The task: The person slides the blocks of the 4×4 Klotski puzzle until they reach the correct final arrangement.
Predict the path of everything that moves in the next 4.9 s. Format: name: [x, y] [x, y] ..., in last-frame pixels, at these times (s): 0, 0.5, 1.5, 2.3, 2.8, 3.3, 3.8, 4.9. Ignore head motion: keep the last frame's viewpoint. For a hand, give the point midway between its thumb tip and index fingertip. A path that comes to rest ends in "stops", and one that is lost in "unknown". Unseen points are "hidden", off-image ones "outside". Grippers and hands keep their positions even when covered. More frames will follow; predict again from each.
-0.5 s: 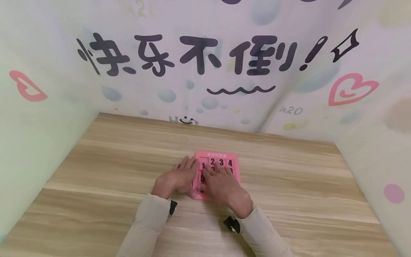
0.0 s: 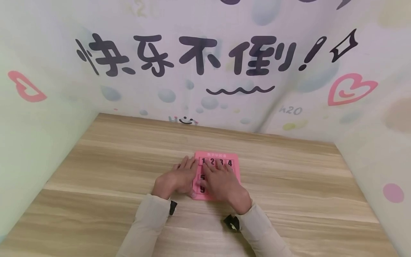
pink number 5 tile: [202, 178] [202, 178] [203, 170] stops
pink number 9 tile: [202, 189] [202, 189] [202, 189] [202, 189] [202, 189] [202, 188] [202, 181] [203, 179]
right hand: [199, 173] [198, 191] [202, 184] [200, 203] [201, 203] [200, 204] [200, 197] [206, 203]

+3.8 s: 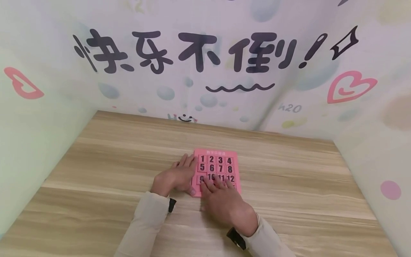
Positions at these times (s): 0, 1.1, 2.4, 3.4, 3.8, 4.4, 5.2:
pink number 14 tile: hidden [220, 188] [216, 187] [212, 187] stops
pink number 15 tile: hidden hidden [232, 189] [232, 189] [231, 190] [227, 189] [222, 188]
right hand: [199, 195] [205, 201] [212, 197] [229, 199] [228, 199] [222, 199] [216, 200]

